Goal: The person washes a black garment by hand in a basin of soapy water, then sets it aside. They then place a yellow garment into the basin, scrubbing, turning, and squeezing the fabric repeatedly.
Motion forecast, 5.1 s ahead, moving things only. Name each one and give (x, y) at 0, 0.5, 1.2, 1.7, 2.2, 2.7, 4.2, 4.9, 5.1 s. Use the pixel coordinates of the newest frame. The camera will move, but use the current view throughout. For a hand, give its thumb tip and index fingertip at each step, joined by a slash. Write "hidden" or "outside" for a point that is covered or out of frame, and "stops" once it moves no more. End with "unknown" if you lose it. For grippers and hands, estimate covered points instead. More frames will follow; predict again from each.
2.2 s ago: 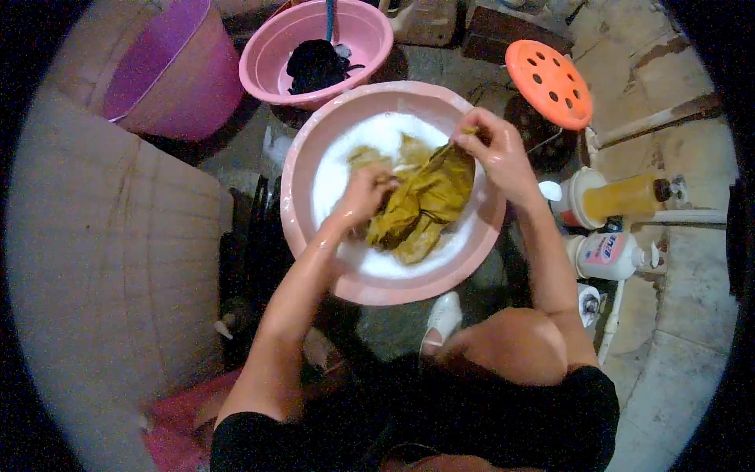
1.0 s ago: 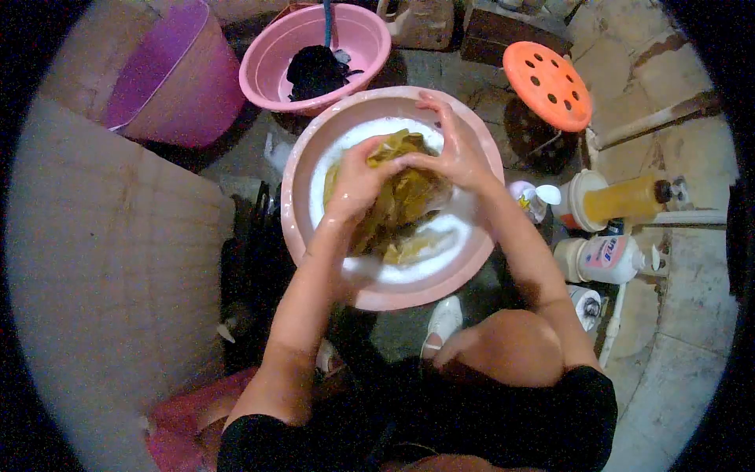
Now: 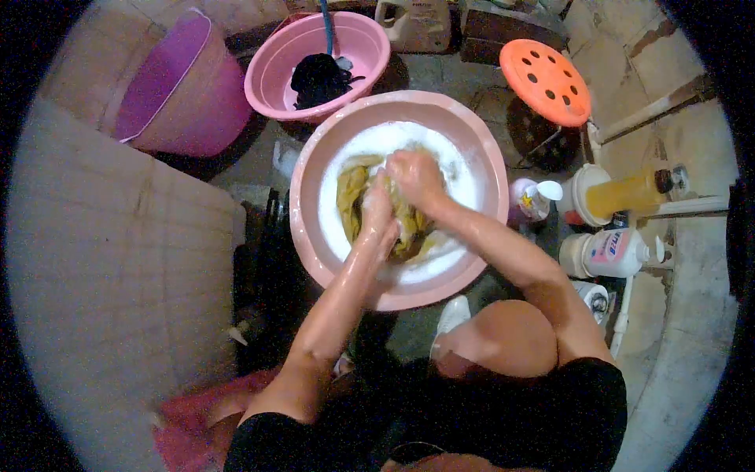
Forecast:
mustard yellow garment: (380, 210) (399, 201) (405, 199) (349, 206) (355, 184) (388, 212) (382, 199) (403, 219) (397, 202)
left hand: (370, 165)/(388, 165) (350, 140)/(368, 139) (385, 156)/(387, 150) (283, 163)/(280, 153) (268, 141)/(274, 126) (369, 166)/(385, 163) (362, 156)/(359, 153) (370, 166)/(369, 162) (364, 150)/(375, 152)
right hand: (382, 170)/(389, 172) (410, 159)/(409, 159) (403, 175)/(403, 149) (393, 238)/(390, 192) (415, 167)/(417, 162) (386, 175)/(396, 175) (420, 154)/(422, 147) (404, 164)/(404, 156) (370, 175)/(371, 156)

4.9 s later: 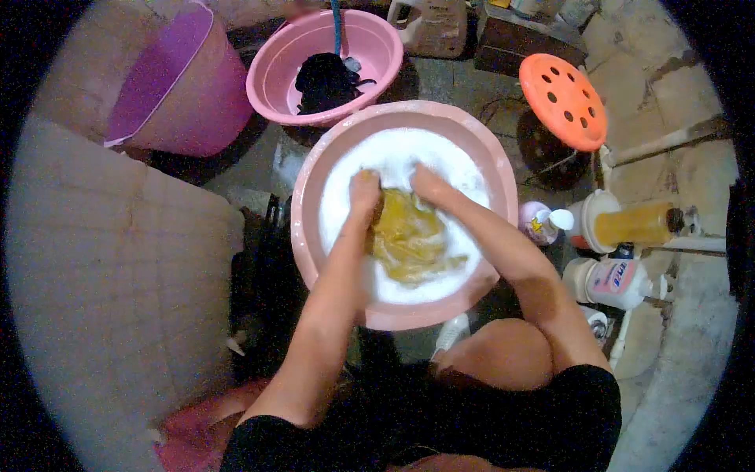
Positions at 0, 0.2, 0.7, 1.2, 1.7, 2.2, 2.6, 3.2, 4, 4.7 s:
mustard yellow garment: (407, 232) (404, 220) (411, 236) (401, 240) (399, 245) (395, 237) (352, 212) (412, 224) (413, 230) (410, 237)
left hand: (376, 176)/(375, 171) (372, 163)/(383, 165) (377, 180)/(394, 178) (371, 181)/(389, 184) (369, 187)/(386, 195) (401, 183)/(388, 177) (240, 165)/(260, 143) (373, 182)/(395, 179) (382, 186)/(397, 196) (414, 193)/(397, 164)
right hand: (411, 176)/(412, 168) (378, 192)/(381, 172) (392, 174)/(395, 178) (380, 204)/(383, 204) (381, 201)/(387, 205) (402, 171)/(398, 170) (426, 184)/(415, 174) (378, 213)/(385, 200) (400, 181)/(405, 185) (409, 177)/(411, 176)

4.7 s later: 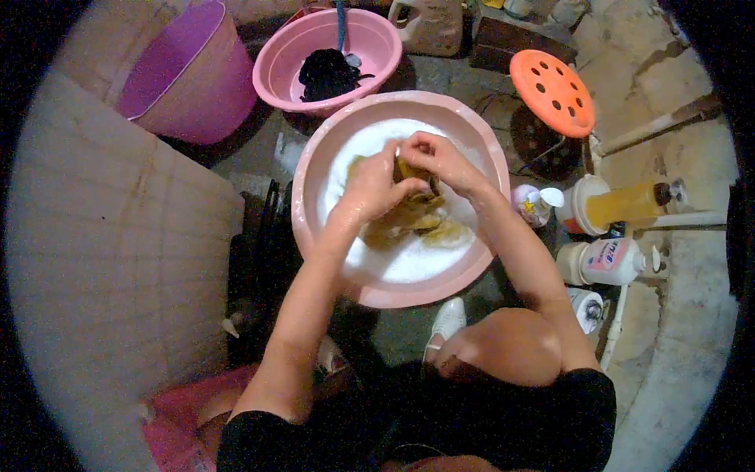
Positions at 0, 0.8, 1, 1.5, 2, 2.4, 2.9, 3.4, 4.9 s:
mustard yellow garment: (407, 210) (397, 210) (394, 199) (396, 217) (407, 218) (396, 224) (391, 201) (371, 177) (383, 195)
left hand: (411, 168)/(395, 142) (377, 164)/(390, 167) (368, 157)/(388, 164) (372, 171)/(391, 174) (449, 241)/(432, 258) (402, 281)/(391, 248) (331, 178)/(327, 179) (393, 172)/(388, 135) (375, 171)/(397, 168)
right hand: (407, 152)/(408, 154) (380, 179)/(389, 179) (373, 188)/(378, 191) (377, 202)/(378, 205) (424, 160)/(430, 165) (425, 211)/(436, 191) (459, 173)/(460, 161) (425, 174)/(428, 145) (395, 176)/(397, 180)

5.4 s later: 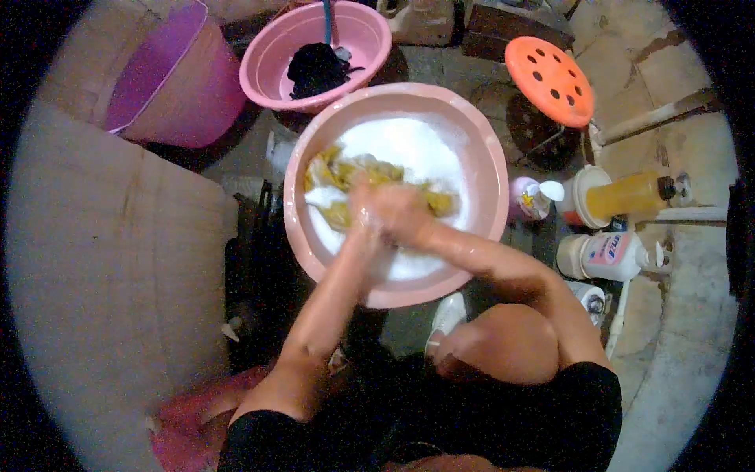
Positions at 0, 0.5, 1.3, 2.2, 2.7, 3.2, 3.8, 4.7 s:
mustard yellow garment: (372, 195) (385, 182) (372, 179) (386, 182) (385, 174) (379, 182) (365, 182) (376, 189)
left hand: (364, 178)/(382, 175) (390, 159)/(361, 151) (382, 160)/(396, 155) (344, 135)/(366, 129) (348, 147)/(331, 141) (373, 144)/(394, 154) (373, 165)/(390, 165) (392, 160)/(374, 149)
right hand: (383, 188)/(388, 188) (413, 191)/(432, 161) (405, 173)/(407, 169) (409, 172)/(407, 165) (444, 152)/(447, 140) (388, 179)/(392, 173) (380, 190)/(382, 189) (410, 172)/(418, 150)

